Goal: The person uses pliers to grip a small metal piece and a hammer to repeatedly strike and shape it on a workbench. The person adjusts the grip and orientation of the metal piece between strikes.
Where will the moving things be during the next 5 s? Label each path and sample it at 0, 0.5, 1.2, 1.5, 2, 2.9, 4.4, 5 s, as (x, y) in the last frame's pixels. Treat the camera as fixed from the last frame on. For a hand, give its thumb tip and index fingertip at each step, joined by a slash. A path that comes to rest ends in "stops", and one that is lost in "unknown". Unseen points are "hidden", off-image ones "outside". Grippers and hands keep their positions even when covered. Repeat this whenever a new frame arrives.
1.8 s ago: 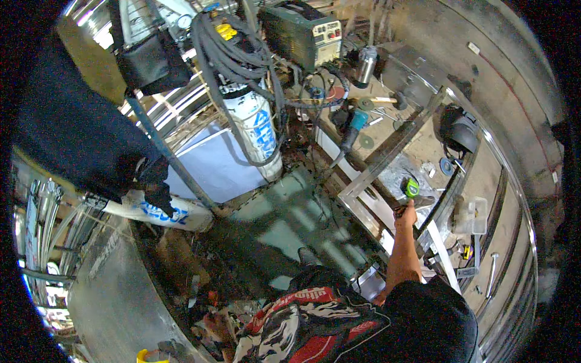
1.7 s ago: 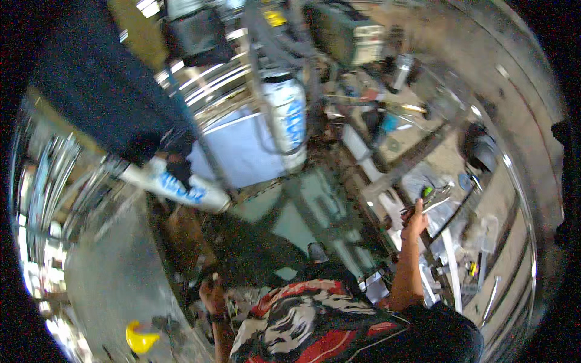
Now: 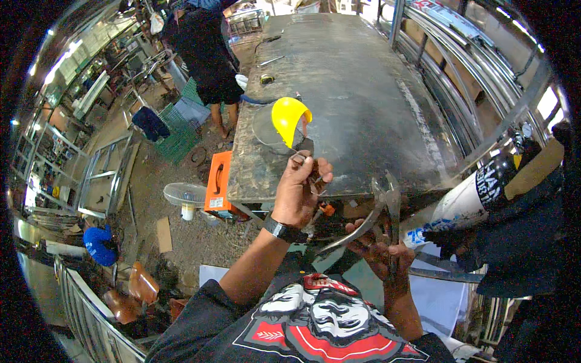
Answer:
locking pliers: (386, 213) (359, 199) (318, 193) (315, 193) (323, 200) (293, 187) (256, 195) (252, 189)
small bent metal strip: (307, 168) (299, 160) (263, 150) (258, 155) (234, 185) (238, 194) (247, 171) (247, 161)
left hand: (307, 158)/(309, 154) (292, 148)/(302, 142) (263, 136)/(273, 137) (256, 141)/(265, 141) (233, 186)/(233, 186) (234, 186)/(232, 189) (245, 166)/(247, 162) (245, 164)/(252, 154)
right hand: (391, 250)/(377, 210) (350, 239)/(340, 208) (311, 229)/(306, 201) (308, 225)/(303, 202) (317, 228)/(314, 211) (285, 208)/(286, 197) (243, 215)/(249, 200) (243, 216)/(246, 200)

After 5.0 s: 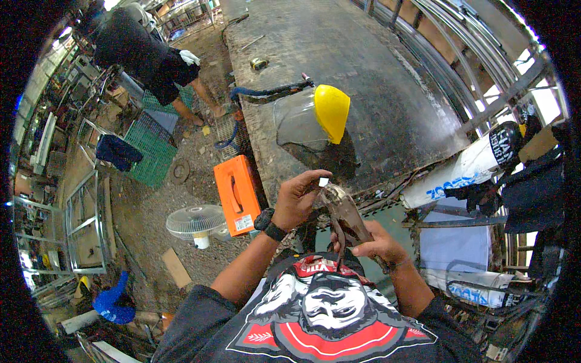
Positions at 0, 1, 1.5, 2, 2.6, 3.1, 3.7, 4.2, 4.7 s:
locking pliers: (346, 218) (349, 220) (349, 224) (352, 214) (343, 218) (343, 220) (387, 245) (454, 276) (443, 309)
small bent metal strip: (322, 184) (320, 186) (321, 187) (315, 180) (323, 183) (323, 190) (380, 220) (426, 254) (464, 284)
left hand: (319, 189)/(327, 174) (315, 188)/(327, 177) (314, 189)/(323, 175) (312, 178)/(317, 168) (315, 189)/(322, 177) (318, 189)/(326, 180) (395, 233)/(392, 228) (472, 267)/(469, 264) (462, 305)/(465, 298)
right hand: (356, 255)/(337, 231) (381, 242)/(326, 232) (383, 245)/(327, 238) (372, 253)/(334, 226) (343, 250)/(335, 237) (338, 243)/(332, 235) (380, 263)/(378, 248) (427, 311)/(428, 301) (409, 339)/(410, 322)

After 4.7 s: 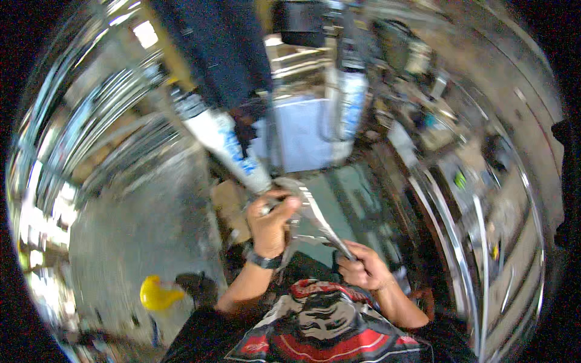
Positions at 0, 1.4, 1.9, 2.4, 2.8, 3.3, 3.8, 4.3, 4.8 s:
locking pliers: (309, 216) (229, 294) (219, 310) (200, 305) (194, 295) (198, 291) (211, 318) (214, 329) (236, 317)
small bent metal strip: (267, 209) (193, 310) (191, 319) (178, 317) (174, 310) (174, 306) (203, 338) hidden hidden
left hand: (296, 201)/(290, 196) (185, 315)/(166, 282) (187, 323)/(176, 308) (176, 319)/(177, 310) (173, 308)/(175, 303) (171, 309)/(165, 311) (237, 288)/(232, 290) (234, 297)/(235, 299) (240, 286)/(242, 289)
right hand: (352, 240)/(331, 243) (260, 308)/(249, 310) (245, 322)/(236, 321) (218, 309)/(215, 313) (212, 294)/(210, 300) (212, 293)/(216, 294) (224, 318)/(225, 320) (215, 319)/(217, 324) (219, 290)/(225, 304)

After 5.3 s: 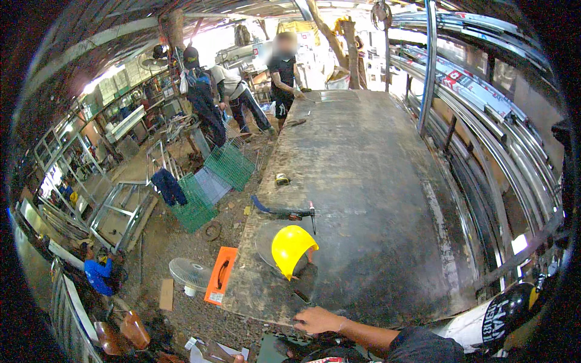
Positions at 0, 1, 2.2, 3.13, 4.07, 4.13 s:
locking pliers: (218, 324) (205, 288) (213, 355) outside outside outside
small bent metal strip: hidden (194, 271) (194, 340) outside outside outside
left hand: (241, 355)/(243, 360) (217, 299)/(215, 306) (234, 353)/(239, 362) outside outside outside
right hand: (296, 326)/(298, 322) (305, 313)/(312, 300) (307, 304)/(308, 297) outside outside outside

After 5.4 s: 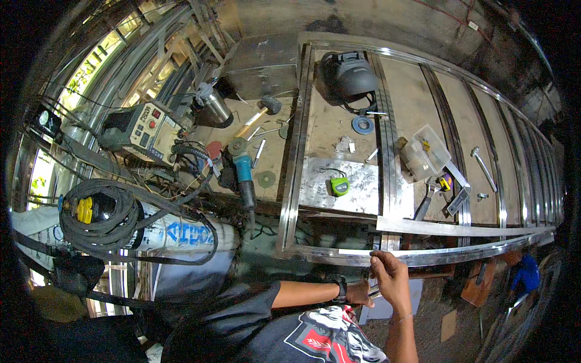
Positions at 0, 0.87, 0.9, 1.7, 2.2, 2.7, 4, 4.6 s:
locking pliers: (373, 291) (385, 327) (386, 330) (454, 310) (465, 292) (443, 287) outside outside
small bent metal strip: hidden (407, 315) (410, 318) (473, 300) (483, 279) (453, 276) outside outside
steel ball-peen hammer: (483, 168) (483, 168) (483, 168) (483, 168) (483, 168) (480, 166) outside outside
left hand: (369, 307)/(361, 298) (370, 343)/(360, 338) (372, 345)/(363, 340) (442, 327)/(436, 320) (457, 306)/(449, 302) (442, 299)/(432, 299) outside outside
right hand: (374, 260)/(372, 258) (401, 339)/(410, 335) (404, 343)/(412, 339) (478, 309)/(475, 305) (494, 274)/(493, 271) (481, 175)/(488, 166) outside outside

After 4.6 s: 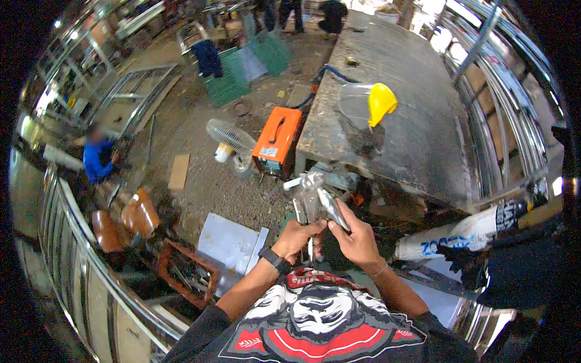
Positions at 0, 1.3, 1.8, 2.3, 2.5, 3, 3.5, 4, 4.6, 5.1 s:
locking pliers: (306, 211) (338, 169) (355, 163) (360, 161) (363, 160) (379, 174) (384, 173) (353, 172) (349, 177) (351, 171)
small bent metal strip: (292, 183) (328, 146) (342, 145) (348, 145) (356, 141) (366, 150) (375, 153) (343, 152) (340, 162) (341, 152)
steel ball-peen hammer: (327, 200) (377, 122) (388, 126) (387, 137) (400, 145) (409, 169) (408, 170) (406, 161) (370, 141) (369, 159)
left hand: (323, 226)/(317, 237) (352, 181)/(346, 192) (370, 179)/(366, 189) (378, 179)/(373, 189) (382, 177)/(376, 184) (395, 183)/(389, 180) (397, 177)/(391, 177) (367, 184)/(363, 192) (363, 186)/(358, 193) (366, 180)/(363, 188)
right hand: (334, 228)/(344, 200) (380, 145)/(387, 123) (394, 147)/(396, 128) (394, 159)/(396, 142) (405, 159)/(410, 150) (413, 179)/(417, 175) (411, 185)/(416, 176) (406, 175)/(407, 177) (380, 159)/(379, 147) (378, 174)/(379, 161)

